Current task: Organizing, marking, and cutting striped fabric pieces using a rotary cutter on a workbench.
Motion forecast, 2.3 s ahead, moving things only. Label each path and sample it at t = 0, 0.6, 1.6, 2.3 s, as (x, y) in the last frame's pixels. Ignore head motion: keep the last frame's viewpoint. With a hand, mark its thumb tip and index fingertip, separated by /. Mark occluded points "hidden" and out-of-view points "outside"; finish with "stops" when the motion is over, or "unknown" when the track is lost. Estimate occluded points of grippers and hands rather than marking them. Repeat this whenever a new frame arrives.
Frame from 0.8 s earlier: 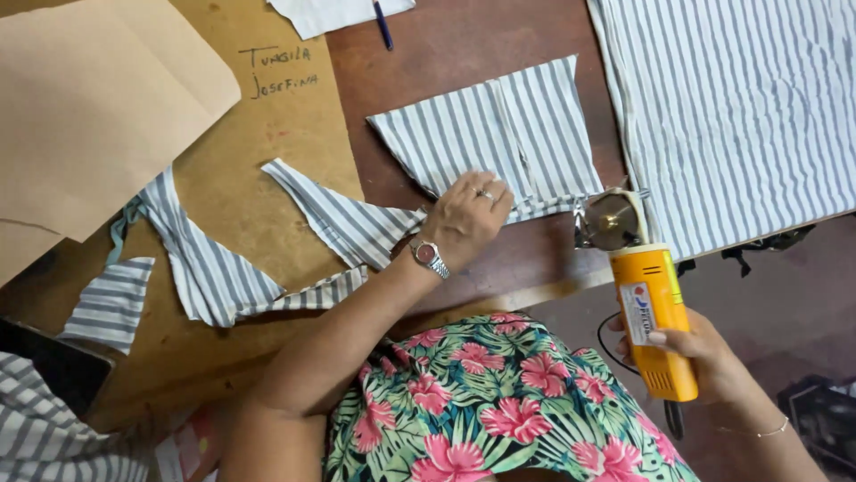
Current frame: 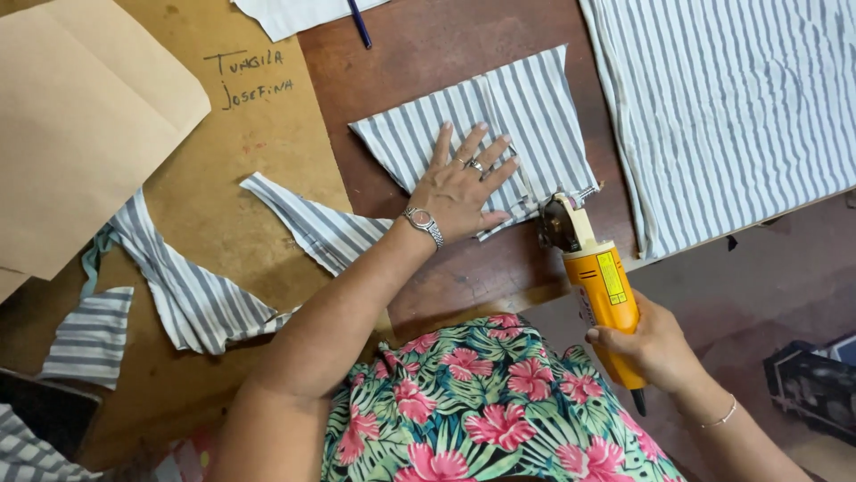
yellow electric rotary cutter: (601, 292) (600, 276) (585, 213) (571, 84)
left hand: (510, 210)/(517, 156) (513, 218)/(514, 163) (521, 223)/(505, 165) (525, 224)/(510, 163)
right hand: (585, 332)/(602, 315) (590, 319)/(608, 301) (573, 250)/(592, 238) (560, 120)/(563, 110)

